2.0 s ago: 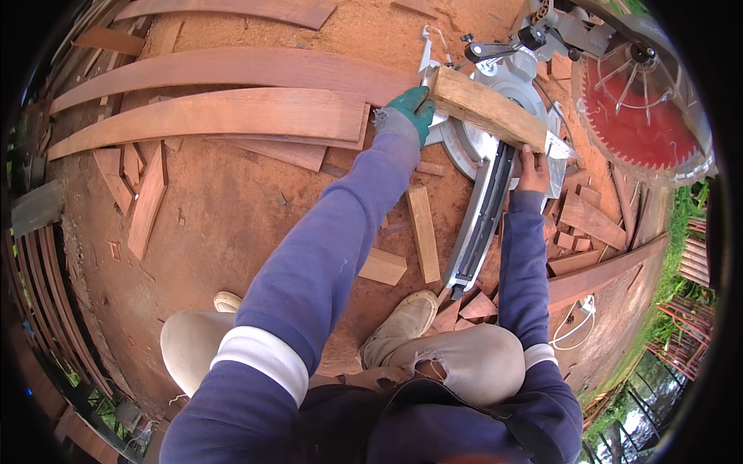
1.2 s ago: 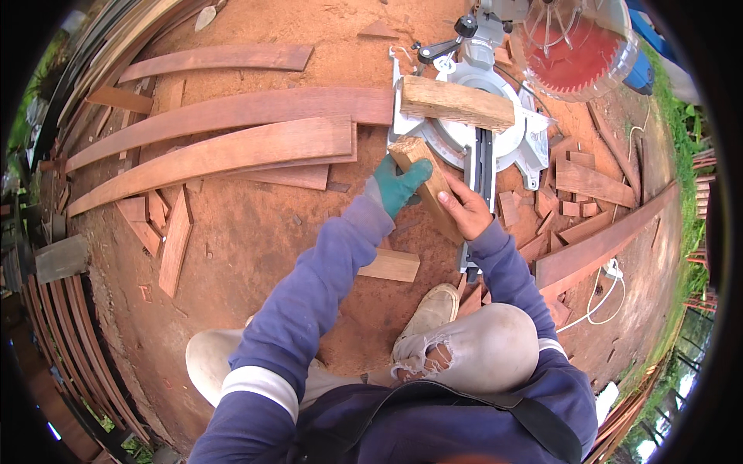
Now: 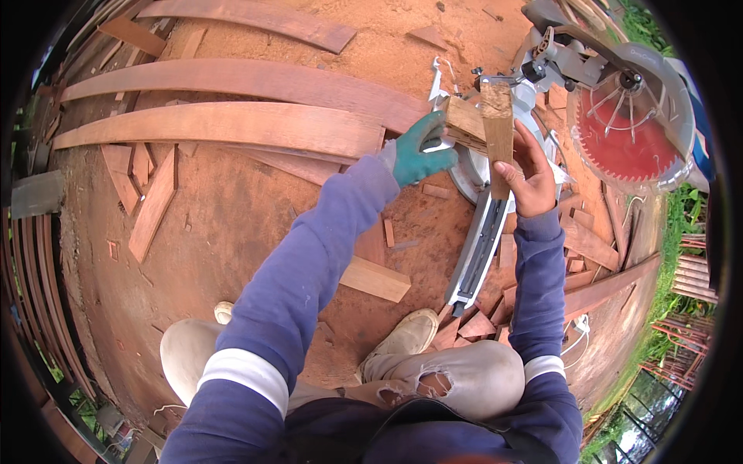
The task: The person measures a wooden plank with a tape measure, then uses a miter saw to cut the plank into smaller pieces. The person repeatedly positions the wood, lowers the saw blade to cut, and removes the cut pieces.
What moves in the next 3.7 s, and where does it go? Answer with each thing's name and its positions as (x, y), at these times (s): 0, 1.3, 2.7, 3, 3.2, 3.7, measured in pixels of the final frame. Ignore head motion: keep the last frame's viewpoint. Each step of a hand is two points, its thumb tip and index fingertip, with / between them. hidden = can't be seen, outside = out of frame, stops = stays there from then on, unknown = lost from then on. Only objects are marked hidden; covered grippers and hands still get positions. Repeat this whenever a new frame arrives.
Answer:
light wooden block with rough end: (498, 133) (488, 119) (517, 143) (514, 142) (513, 143) (480, 129)
light wooden block: (471, 122) (471, 122) hidden hidden (506, 154) (467, 139)
miter saw with red blade and blue handle: (577, 122) (577, 122) hidden hidden (588, 153) (588, 153)
left hand: (456, 153)/(444, 115) (448, 117)/(456, 101) (480, 150)/(504, 121) (481, 146)/(508, 112) (473, 111)/(478, 79) (411, 125)/(410, 106)
right hand: (495, 162)/(512, 123) (496, 142)/(498, 105) unknown

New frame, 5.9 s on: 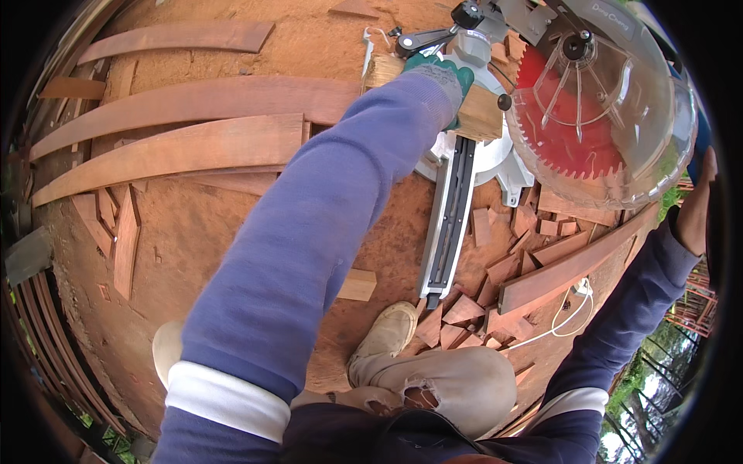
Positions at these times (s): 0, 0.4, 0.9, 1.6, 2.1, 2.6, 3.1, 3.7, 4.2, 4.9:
light wooden block with rough end: (462, 104) (450, 94) (450, 97) (446, 97) (444, 97) (436, 93) (438, 94) (433, 87) stops
miter saw with red blade and blue handle: hidden (545, 92) (548, 86) (543, 87) (547, 87) (547, 87) (539, 92) (523, 100) stops

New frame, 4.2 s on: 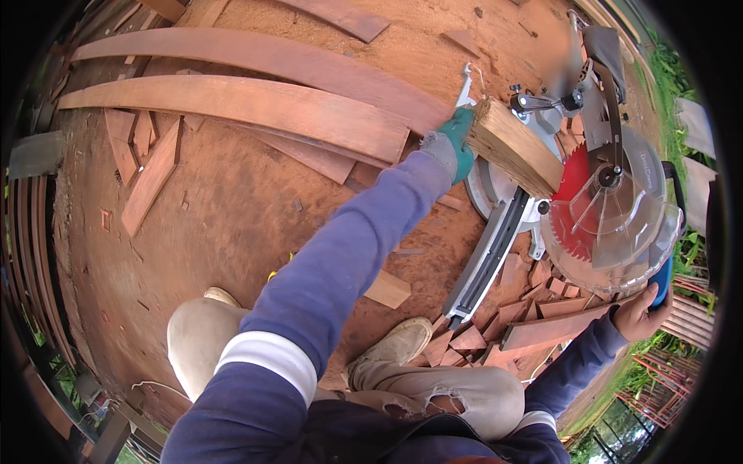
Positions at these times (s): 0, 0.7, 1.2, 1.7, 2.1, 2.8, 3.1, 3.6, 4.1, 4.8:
left hand: (459, 142)/(470, 109) (462, 139)/(465, 101) (467, 146)/(474, 103) (461, 147)/(469, 105) (461, 142)/(468, 88) (461, 144)/(466, 96) (472, 140)/(481, 85) (449, 134)/(452, 120) (451, 139)/(457, 117) (472, 140)/(485, 91)

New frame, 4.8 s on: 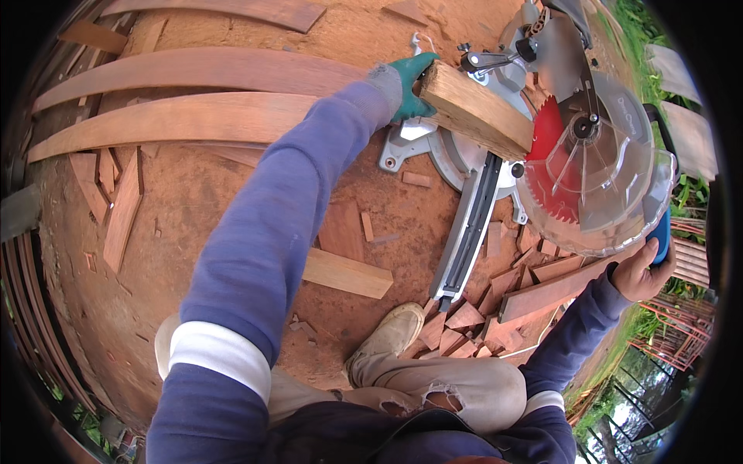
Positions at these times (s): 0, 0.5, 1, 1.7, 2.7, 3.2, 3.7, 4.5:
light wooden block with rough end: (482, 104) (479, 103) (490, 105) (484, 106) (494, 109) (408, 112) (316, 82) (306, 74)
light wooden block: (475, 119) (473, 118) (475, 122) (473, 122) (498, 135) (473, 114) stops
light wooden block: (470, 129) (466, 128) (476, 130) (471, 133) (493, 140) stops
miter saw with red blade and blue handle: (562, 139) (564, 139) (563, 142) (564, 142) (563, 136) (568, 140) (577, 142) (609, 167)
left hand: (429, 112)/(435, 58) (418, 115)/(427, 60) (428, 105)/(428, 48) (442, 113)/(442, 68) (474, 115)/(495, 97) (372, 122)/(397, 90) (341, 71)/(350, 37) (472, 72)/(469, 53)
right hand: (657, 237)/(667, 236) (657, 238)/(668, 236) (655, 239)/(664, 234) (655, 236)/(665, 234) (651, 232)/(663, 231) (647, 230)/(662, 228) (644, 229)/(661, 229) (640, 228)/(662, 228)

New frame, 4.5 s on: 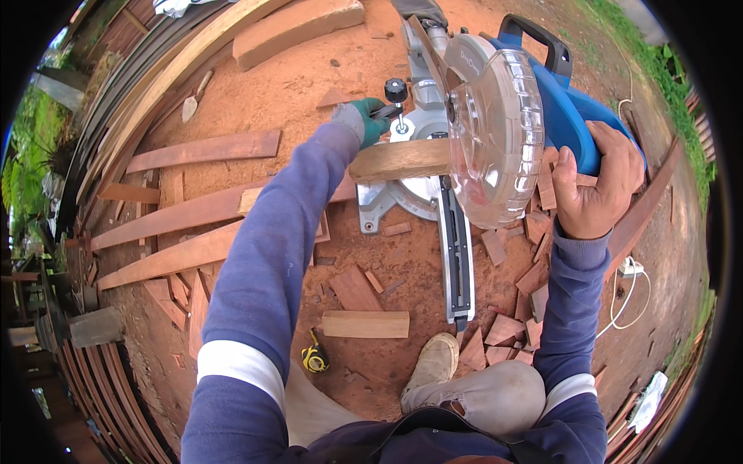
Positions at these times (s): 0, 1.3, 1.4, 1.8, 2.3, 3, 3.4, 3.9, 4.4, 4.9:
miter saw with red blade and blue handle: (476, 128) (472, 127) (472, 128) (465, 128) (465, 118) (463, 116) (461, 120) (464, 120) (465, 106) (465, 99)
left hand: (386, 124)/(381, 108) (388, 116)/(382, 103) (385, 113)/(373, 98) (422, 173)/(417, 135) (412, 178)/(412, 149) (411, 173)/(410, 131) (409, 175)/(405, 143) (411, 165)/(408, 130) (435, 295)/(430, 274) (349, 254)/(343, 237)
right hand: (564, 148)/(590, 125) (566, 148)/(590, 124) (567, 148)/(591, 124) (578, 148)/(596, 123) (572, 149)/(585, 128) (567, 127)/(584, 123) (575, 123)/(592, 130) (578, 118)/(590, 116) (587, 95)/(601, 77) (564, 181)/(581, 146)

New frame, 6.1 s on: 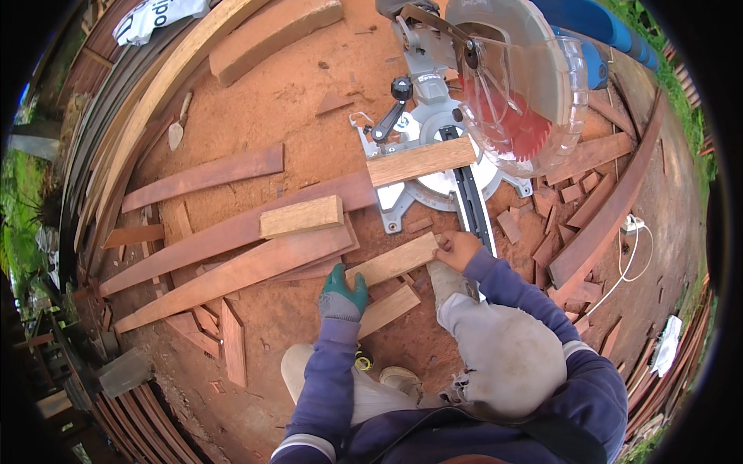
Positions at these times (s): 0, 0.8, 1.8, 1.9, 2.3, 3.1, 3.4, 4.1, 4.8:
light wooden block with rough end: (301, 217) (367, 199) (428, 157) (429, 156) (429, 151) (374, 223) (339, 243) (337, 259) (337, 259)
smooth tan wooden block: (385, 311) (385, 311) (385, 311) (385, 311) (385, 311) (385, 311) (368, 317) (409, 172) (413, 164)
left hand: (362, 274)/(346, 265) (360, 219)/(354, 182) (391, 187)/(378, 162) (392, 187)/(380, 164) (394, 182)/(382, 158) (332, 212)/(329, 215) (305, 238)/(306, 242) (380, 186)/(372, 180) (404, 185)/(382, 174)
right hand: (441, 247)/(446, 236) (429, 203)/(432, 191) (480, 155)/(480, 160) (480, 155)/(480, 159) (478, 151)/(479, 155) (433, 237)/(435, 220) (421, 303)/(392, 287) (473, 176)/(464, 142) (478, 159)/(483, 148)

